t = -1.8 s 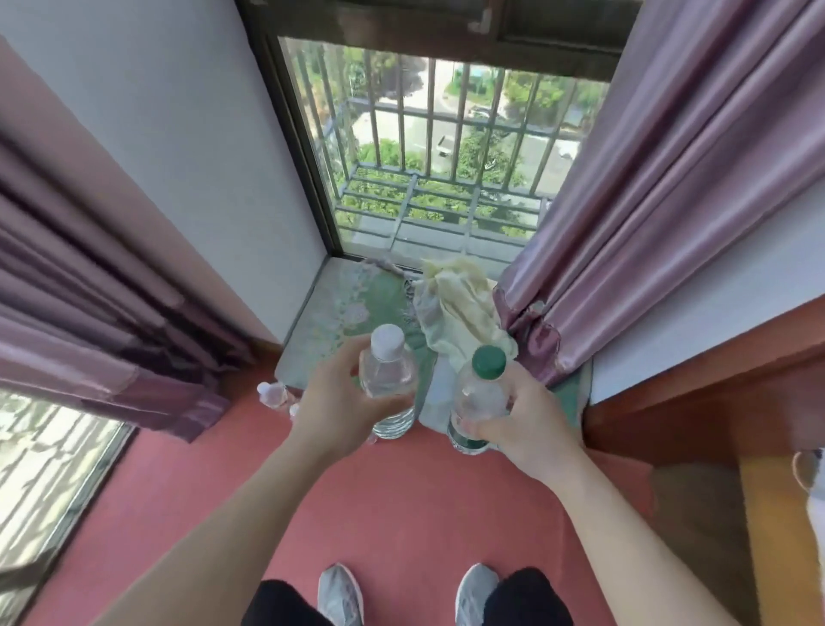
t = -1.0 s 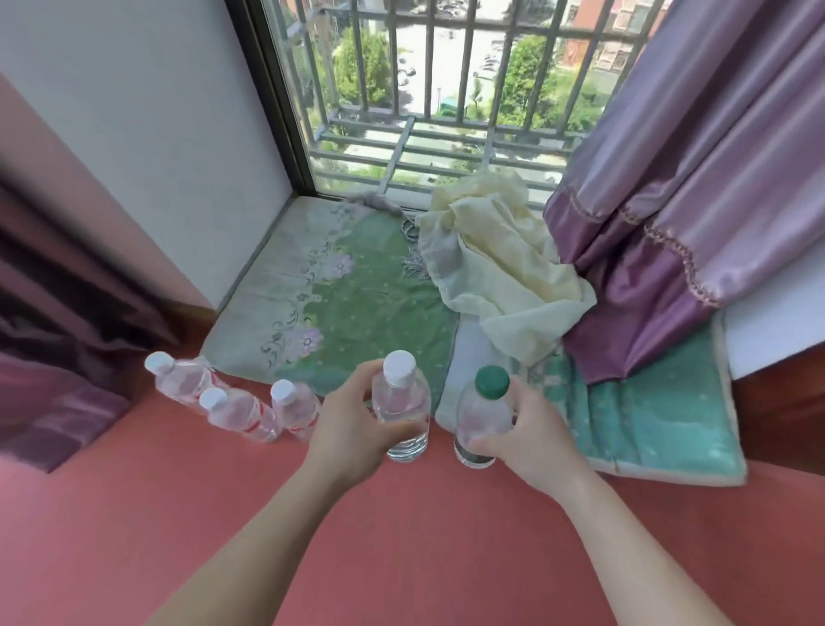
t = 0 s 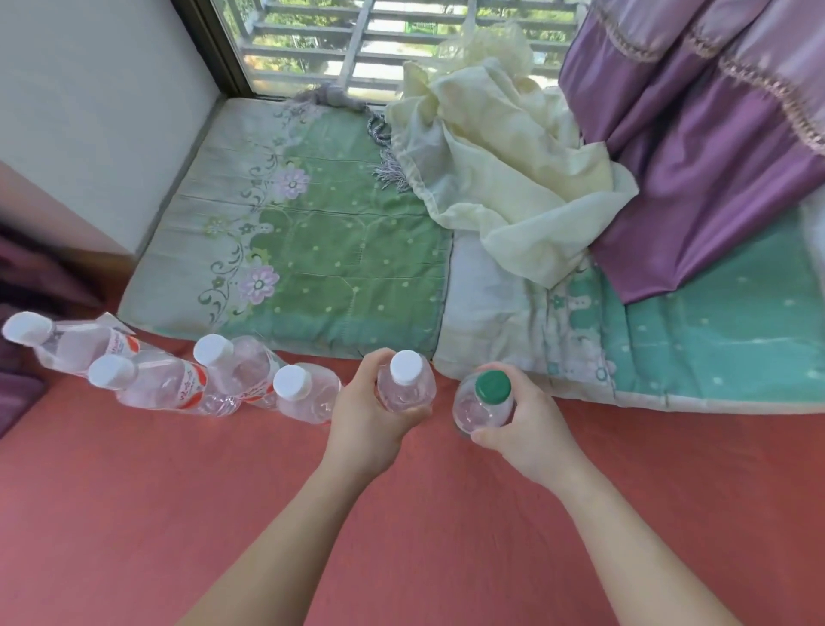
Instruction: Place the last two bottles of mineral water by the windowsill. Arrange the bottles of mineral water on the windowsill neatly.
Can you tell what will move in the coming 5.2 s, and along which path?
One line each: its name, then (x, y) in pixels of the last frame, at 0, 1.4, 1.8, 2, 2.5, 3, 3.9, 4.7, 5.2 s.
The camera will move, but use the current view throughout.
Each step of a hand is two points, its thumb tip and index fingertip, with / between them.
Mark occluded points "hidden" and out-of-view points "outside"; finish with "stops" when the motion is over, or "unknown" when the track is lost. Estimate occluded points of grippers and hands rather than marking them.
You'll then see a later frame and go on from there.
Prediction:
clear water bottle with white cap and red label: (80, 346) (80, 346) (80, 346) (80, 346) (80, 346) (80, 346) (80, 346) (81, 370) (63, 359)
clear water bottle with white cap and red label: (161, 382) (161, 382) (161, 382) (161, 382) (161, 382) (161, 382) (161, 382) (160, 388) (143, 364)
clear water bottle with white cap and red label: (406, 383) (409, 407) stops
clear water bottle with green cap: (482, 403) (478, 422) stops
left hand: (430, 412)/(400, 359) outside (154, 68)/(136, 37) (71, 124)/(75, 90) outside/(15, 83) outside/(8, 125) (27, 319)/(39, 273) (49, 351)/(63, 330) (13, 330)/(41, 329)
right hand: (476, 438)/(473, 379) outside (331, 12)/outside (198, 65)/(234, 25) (46, 122)/(126, 89) (30, 188)/(92, 144) (47, 340)/(79, 284) (98, 383)/(99, 371) (69, 347)/(86, 331)

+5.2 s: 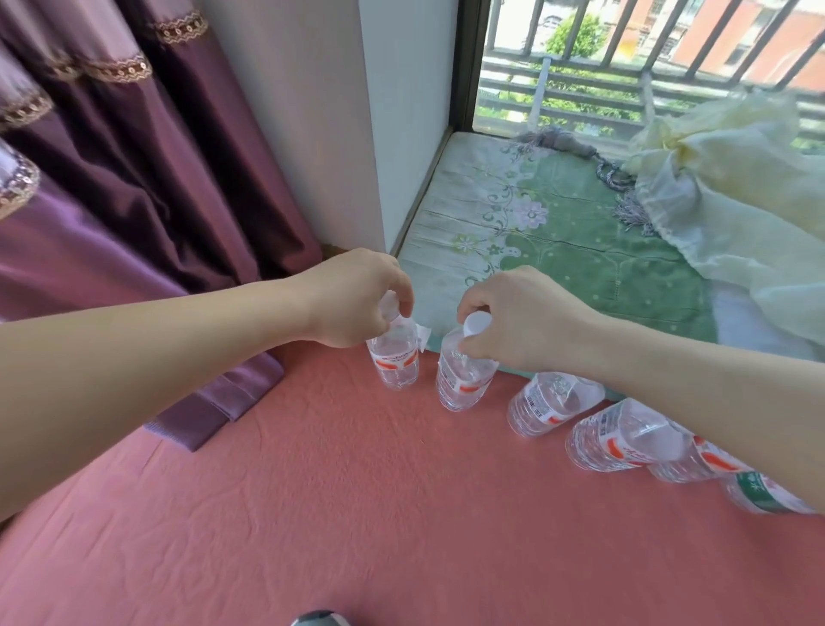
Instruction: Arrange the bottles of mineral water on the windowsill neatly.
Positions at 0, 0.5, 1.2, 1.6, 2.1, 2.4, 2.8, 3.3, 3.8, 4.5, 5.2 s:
clear water bottle with white cap and red label: (394, 347) (397, 339) (392, 336) (393, 332) (393, 332) (392, 329) (393, 329) (384, 328) stops
clear water bottle with white cap and red label: (465, 365) (460, 359) (468, 357) (468, 357) (468, 357) (468, 357) (464, 353) (431, 338) stops
left hand: (391, 312)/(410, 316) (415, 310)/(405, 287) (406, 313)/(405, 293) (393, 307)/(403, 285) (400, 305)/(398, 279) (391, 307)/(407, 283) (393, 304)/(408, 283) (387, 298)/(405, 281) (386, 300)/(404, 281) (386, 304)/(402, 285) (384, 314)/(400, 278)
right hand: (460, 338)/(460, 324) (458, 342)/(449, 323) (474, 340)/(458, 321) (473, 344)/(460, 326) (477, 340)/(462, 327) (476, 338)/(456, 322) (468, 332)/(449, 316) (431, 311)/(420, 292) (432, 316)/(420, 300) stops

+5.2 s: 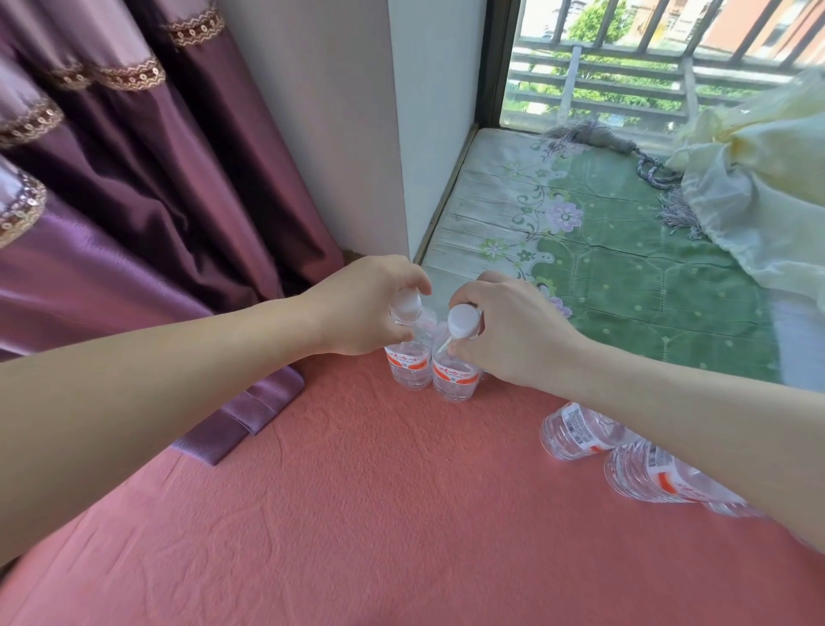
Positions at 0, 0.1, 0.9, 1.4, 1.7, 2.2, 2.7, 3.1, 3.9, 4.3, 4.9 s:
clear water bottle with white cap and red label: (410, 347) (410, 347) (437, 360) stops
clear water bottle with white cap and red label: (588, 430) (588, 430) (588, 430) (588, 430) (588, 430) (591, 420) (571, 400) (538, 381) (515, 376) (508, 371) (501, 370)
clear water bottle with white cap and red label: (668, 474) (668, 474) (668, 474) (668, 474) (668, 474) (672, 461) (664, 445) (616, 419) (579, 397) (569, 390) (560, 382)
left hand: (411, 331)/(427, 292) (410, 334)/(427, 289) (492, 322)/(483, 232) (658, 395)/(662, 302) (683, 428)/(690, 372) (663, 430)/(665, 393) (633, 402)/(645, 372) (582, 372)/(603, 349) (558, 360)/(566, 331) (546, 349)/(558, 323) (537, 350)/(550, 325)
right hand: (456, 337)/(452, 315) (450, 343)/(451, 315) (539, 340)/(545, 284) (717, 421)/(718, 336) (767, 469)/(749, 418) (763, 469)/(751, 451) (731, 448)/(719, 428) (673, 417)/(659, 390) (619, 386)/(602, 357) (605, 378)/(590, 355) (593, 368)/(579, 339)

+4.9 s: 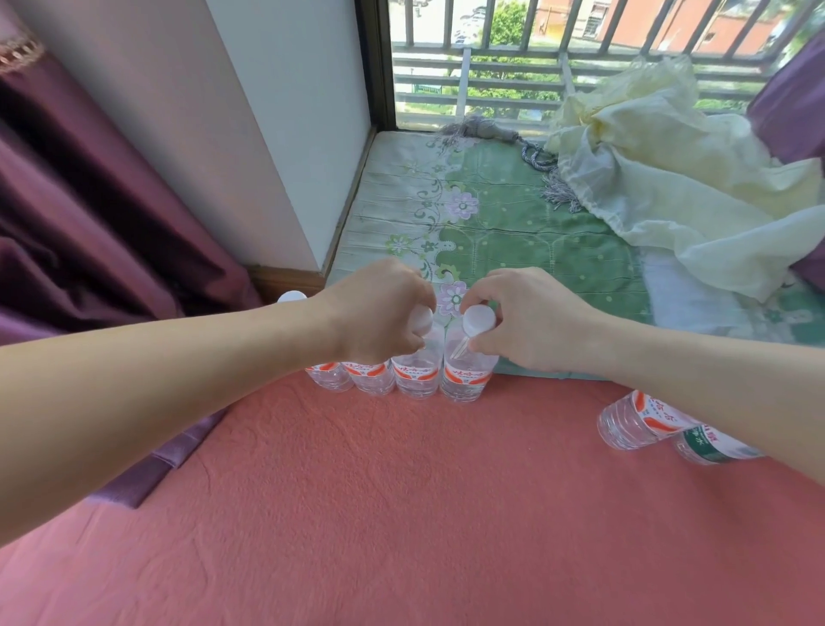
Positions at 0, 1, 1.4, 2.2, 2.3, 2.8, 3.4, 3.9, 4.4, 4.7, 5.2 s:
clear water bottle with white cap and red label: (418, 356) (419, 356) (442, 383) stops
clear water bottle with white cap and red label: (469, 358) (470, 359) (473, 361) (464, 379) stops
clear water bottle with white cap and red label: (644, 419) (644, 419) (644, 419) (644, 419) (644, 419) (644, 419) (644, 419) (644, 419) (653, 405) (647, 407) (576, 384)
clear water bottle with green cap: (717, 444) (717, 444) (717, 444) (717, 444) (717, 444) (717, 444) (717, 444) (717, 444) (732, 419) (717, 411) (650, 397)
left hand: (424, 328)/(435, 304) (426, 332)/(438, 309) (443, 352)/(437, 272) (481, 238)/(470, 199) (513, 246)/(501, 198) (667, 238)/(645, 174) (806, 358)/(781, 298) (762, 393)/(758, 353) (750, 395)/(747, 364) (729, 400)/(733, 373) (634, 371)/(649, 352)
right hand: (474, 337)/(461, 312) (479, 338)/(468, 317) (458, 338)/(462, 295) (516, 235)/(533, 191) (546, 245)/(561, 200) (756, 247)/(740, 204) outside outside/(822, 357) outside outside/(815, 375) (742, 396)/(708, 361)

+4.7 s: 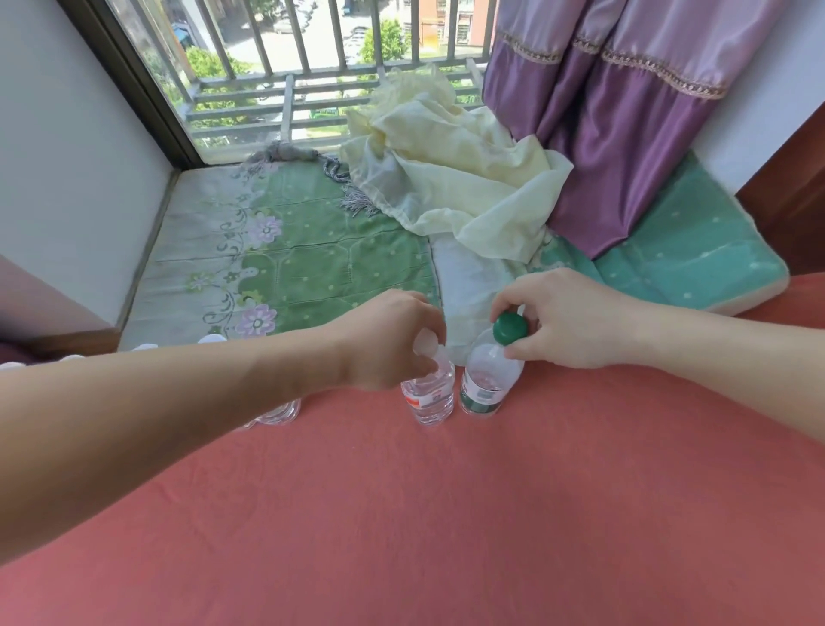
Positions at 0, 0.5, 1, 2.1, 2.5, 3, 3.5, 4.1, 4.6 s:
clear water bottle with white cap and red label: (428, 381) (361, 377) (321, 385) (321, 381) (322, 384) (323, 378) stops
clear water bottle with green cap: (491, 368) (438, 370) (394, 379) stops
left hand: (436, 362)/(444, 337) (351, 357)/(368, 337) (301, 366)/(323, 349) (305, 360)/(321, 338) (320, 359)/(297, 354) (309, 361)/(321, 343) (317, 355)/(300, 353) (306, 354)/(293, 345) (299, 352)/(322, 344)
right hand: (505, 348)/(491, 323) (439, 356)/(414, 332) (382, 357)/(354, 347) (356, 366)/(359, 341) stops

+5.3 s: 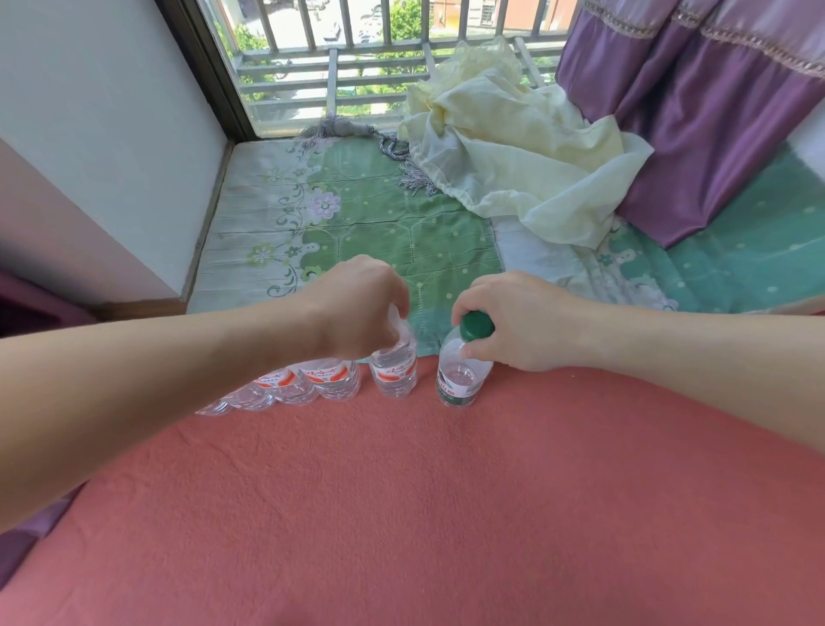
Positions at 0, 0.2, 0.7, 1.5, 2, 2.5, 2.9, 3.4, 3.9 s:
clear water bottle with white cap and red label: (393, 355) (392, 354) (386, 355) (372, 356) stops
clear water bottle with green cap: (464, 361) (464, 361) (464, 360) (423, 348) stops
left hand: (392, 321)/(405, 316) (395, 327)/(406, 309) (385, 321)/(387, 316) (371, 325)/(367, 322) (373, 321)/(372, 320) (370, 318)/(370, 319) (371, 315)/(374, 311) (381, 322)/(382, 296) (383, 329)/(383, 292)
right hand: (456, 345)/(450, 320) (457, 343)/(451, 319) (461, 338)/(450, 320) (436, 321)/(411, 313) (437, 323)/(400, 318) (425, 322)/(399, 307) (427, 322)/(400, 305) (429, 323)/(400, 300) (429, 329)/(403, 295)

